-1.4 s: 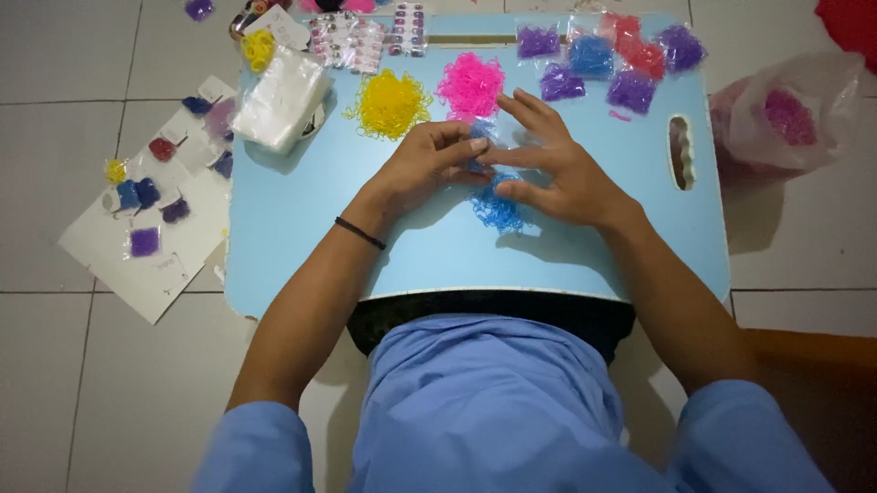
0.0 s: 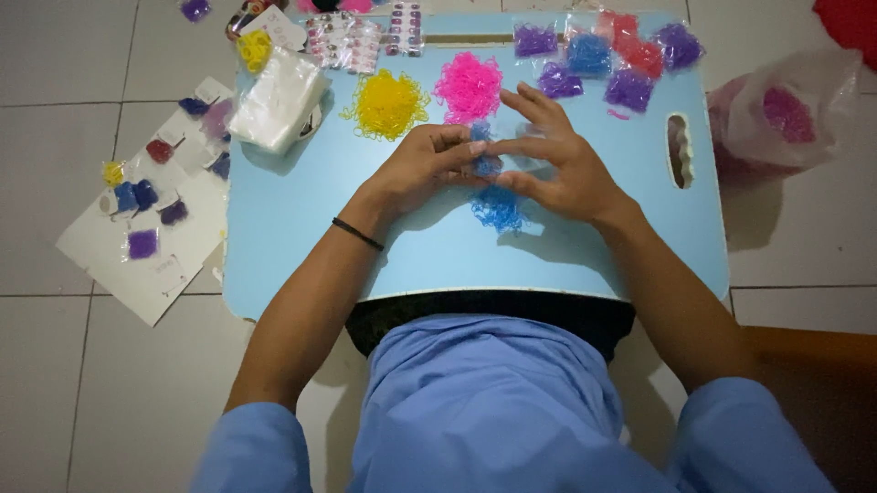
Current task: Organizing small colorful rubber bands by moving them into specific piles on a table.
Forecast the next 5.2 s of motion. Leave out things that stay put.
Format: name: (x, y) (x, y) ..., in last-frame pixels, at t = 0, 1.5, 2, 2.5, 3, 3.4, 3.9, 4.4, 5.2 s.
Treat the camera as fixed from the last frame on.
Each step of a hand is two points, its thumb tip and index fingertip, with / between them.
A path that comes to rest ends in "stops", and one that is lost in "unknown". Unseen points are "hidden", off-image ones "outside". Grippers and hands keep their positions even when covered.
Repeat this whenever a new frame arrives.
left hand: (479, 145)/(483, 157) (480, 150)/(492, 152) (482, 151)/(491, 155) (479, 149)/(485, 154) (479, 150)/(474, 162) (481, 155)/(489, 160) (480, 154)/(488, 158) (478, 152)/(483, 158) (513, 179)/(491, 96)
right hand: (496, 184)/(485, 152) (497, 175)/(485, 138) (499, 185)/(486, 172) (505, 175)/(498, 162) (496, 188)/(483, 146) (497, 179)/(484, 141) (497, 186)/(487, 176) (505, 170)/(495, 151) (509, 164)/(500, 148)

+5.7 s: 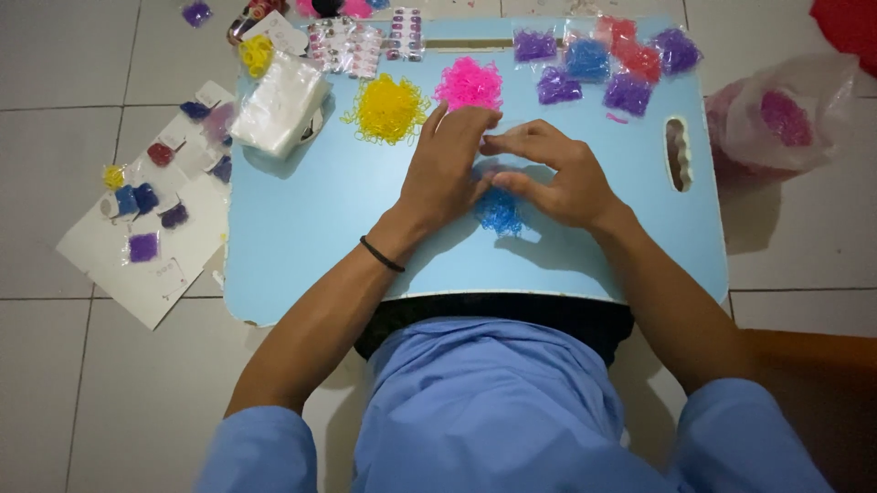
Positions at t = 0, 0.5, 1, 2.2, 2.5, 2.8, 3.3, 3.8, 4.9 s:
small clear plastic bag of blue rubber bands: (482, 160) (475, 154) (467, 149) (474, 149) (461, 150) (453, 150) (453, 148) (455, 147) (464, 146)
pile of loose blue rubber bands: (497, 210) (497, 210) (497, 210) (497, 210) (497, 210) (488, 216) (495, 207) (503, 198) (523, 184)
left hand: (497, 166)/(499, 116) (489, 151)/(483, 122) (486, 150)/(477, 119) (490, 160)/(485, 115) (480, 159)/(469, 109) (469, 155)/(462, 109) (472, 146)/(462, 103) (473, 143)/(462, 104) (483, 145)/(475, 103)
right hand: (497, 180)/(485, 146) (558, 214)/(554, 182) (563, 243)/(569, 238) (524, 137)/(526, 132) (496, 187)/(494, 152) (465, 250)/(461, 185) (480, 194)/(466, 154) (485, 195)/(481, 172) (487, 252)/(489, 185)

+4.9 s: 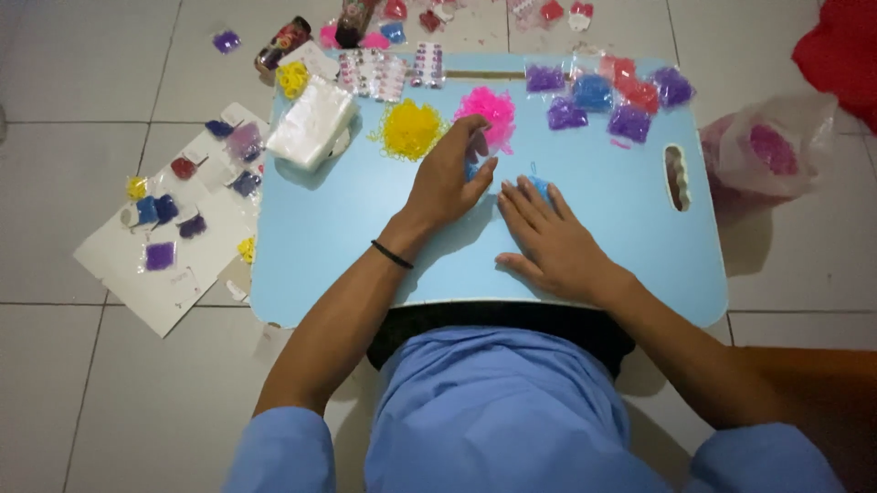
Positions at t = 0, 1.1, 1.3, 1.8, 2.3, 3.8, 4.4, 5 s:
small clear plastic bag of blue rubber bands: (476, 160) (481, 164) (483, 164) (484, 164) (485, 163) (485, 165) (486, 167) (485, 176)
left hand: (493, 160)/(487, 121) (495, 169)/(492, 130) (496, 169)/(493, 132) (496, 169)/(493, 133) (496, 170)/(493, 134) (499, 173)/(495, 136) (498, 173)/(496, 137) (504, 182)/(499, 141)
right hand: (495, 260)/(496, 198) (507, 261)/(509, 205) (505, 259)/(510, 203) (512, 252)/(512, 214) (525, 231)/(523, 213) (538, 229)/(543, 228) (553, 217)/(551, 216) (548, 162)/(523, 147)

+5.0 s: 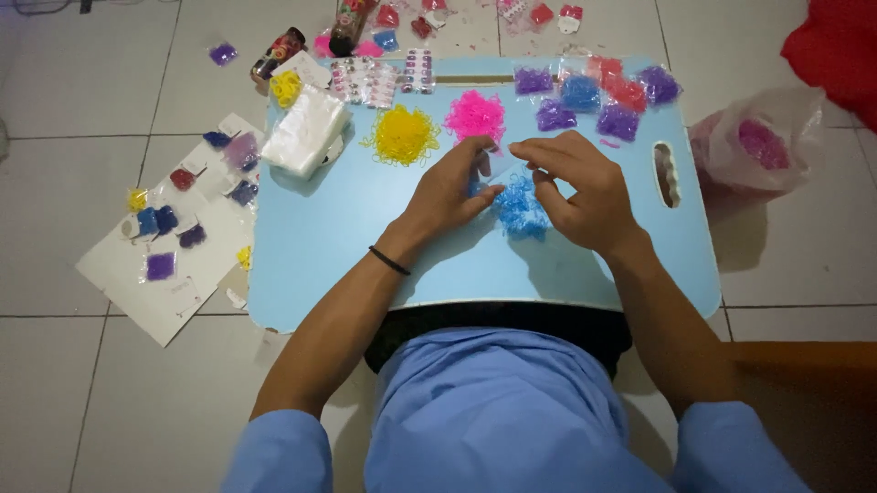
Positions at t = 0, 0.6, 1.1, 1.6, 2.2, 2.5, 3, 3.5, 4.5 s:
left hand: (499, 185)/(492, 145) (497, 197)/(499, 152) (501, 203)/(511, 166) (490, 200)/(502, 161) stops
right hand: (539, 165)/(514, 151) (517, 195)/(480, 178) (500, 213)/(481, 211) (535, 166)/(518, 158) (518, 207)/(518, 201) (520, 198)/(523, 198) (527, 199)/(521, 194) (525, 196)/(524, 191) (529, 174)/(522, 167)

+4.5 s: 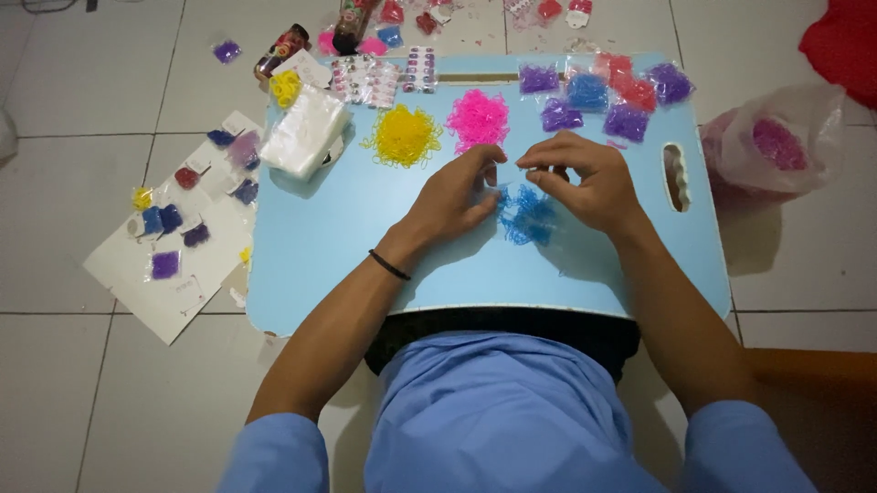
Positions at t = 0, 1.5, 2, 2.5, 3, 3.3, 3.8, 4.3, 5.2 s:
small clear plastic bag of blue rubber bands: (488, 185) (487, 185) (487, 186) (488, 185) (487, 185) (487, 185) (488, 192) (499, 169) (493, 179)
left hand: (491, 197)/(502, 159) (490, 196)/(501, 157) (493, 197)/(502, 157) (493, 196)/(503, 159) (494, 195)/(503, 160) (493, 198)/(503, 162) (498, 202)/(506, 162) (512, 185)/(499, 130) (497, 185)/(498, 165)
right hand: (533, 173)/(526, 166) (536, 183)/(531, 177) (536, 173)/(534, 168) (535, 172)/(529, 164) (534, 158)/(527, 157) (520, 171)/(517, 169) (499, 193)/(496, 182) (532, 166)/(527, 167) (518, 187)/(504, 188)

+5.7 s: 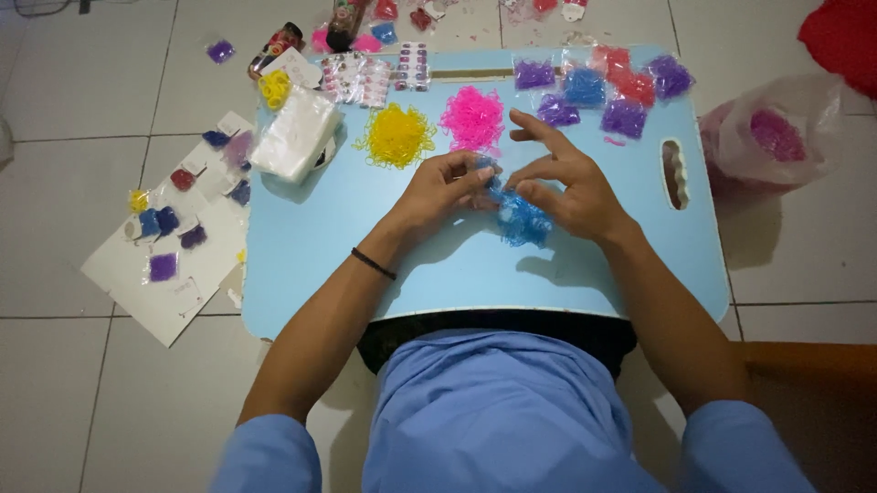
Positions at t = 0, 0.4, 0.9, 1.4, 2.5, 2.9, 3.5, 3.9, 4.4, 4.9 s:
left hand: (489, 177)/(494, 172) (491, 178)/(496, 173) (488, 180)/(497, 174) (490, 185)/(498, 175) (489, 178)/(496, 174) (488, 174)/(493, 171) (487, 179)/(493, 172) (493, 198)/(496, 174) stops
right hand: (513, 188)/(503, 189) (518, 190)/(506, 192) (509, 194)/(493, 169) (510, 203)/(504, 203) (515, 195)/(503, 182) (515, 192)/(502, 183) (507, 208)/(499, 201) (511, 201)/(505, 199) (550, 163)/(511, 180) (510, 197)/(505, 187)

